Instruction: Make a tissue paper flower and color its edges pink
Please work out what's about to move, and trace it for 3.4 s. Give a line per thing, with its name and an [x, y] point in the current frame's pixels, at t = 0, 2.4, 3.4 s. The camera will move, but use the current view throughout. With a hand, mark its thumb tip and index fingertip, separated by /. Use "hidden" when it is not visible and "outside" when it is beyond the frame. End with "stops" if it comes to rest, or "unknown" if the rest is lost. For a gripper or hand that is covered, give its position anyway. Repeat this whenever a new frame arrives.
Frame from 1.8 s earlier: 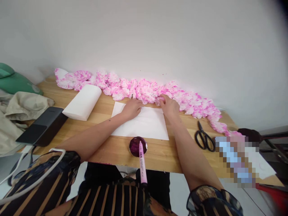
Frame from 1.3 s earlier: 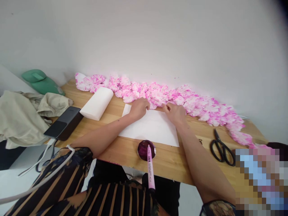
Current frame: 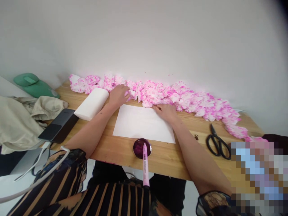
left hand: [128, 94]/[129, 90] [144, 105]/[143, 109] [144, 105]/[143, 108]
right hand: [154, 106]/[157, 112] [227, 103]/[225, 104] [240, 107]/[239, 108]

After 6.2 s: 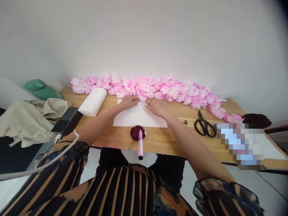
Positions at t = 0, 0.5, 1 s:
left hand: [137, 102]/[140, 103] [68, 75]/[63, 68] [81, 87]/[73, 80]

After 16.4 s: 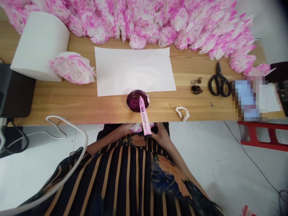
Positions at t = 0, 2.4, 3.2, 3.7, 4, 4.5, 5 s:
black scissors: [220, 82] [220, 82] [220, 81] [257, 67] [219, 162] [163, 140] [160, 137]
small pink-edged folded tissue: [137, 127] [138, 124] [147, 128] [145, 125] [147, 125] [147, 128] [146, 126]
right hand: [147, 130]/[148, 123] [145, 130]/[143, 124] [221, 86]/[224, 81] [240, 73]/[248, 59] [204, 166]/[201, 145] [156, 147]/[160, 131] [154, 142]/[156, 130]

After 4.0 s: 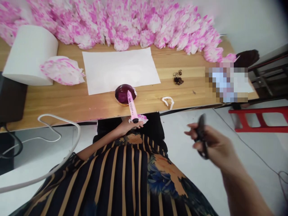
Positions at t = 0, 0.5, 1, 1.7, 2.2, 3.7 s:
black scissors: [202, 137] [157, 133] [154, 130] [151, 129] [148, 127] [143, 125]
small pink-edged folded tissue: [140, 119] [141, 122] [139, 121] [138, 122] [136, 121] [135, 123]
left hand: [144, 122]/[142, 123] [148, 127]/[145, 126] [146, 128]/[144, 126] [144, 127]/[142, 126] [143, 126]/[140, 126] [138, 125]/[136, 126]
right hand: [190, 143]/[187, 127] [151, 139]/[153, 124] [148, 135]/[149, 124] [146, 134]/[148, 124] [143, 132]/[144, 121] [138, 131]/[143, 128]

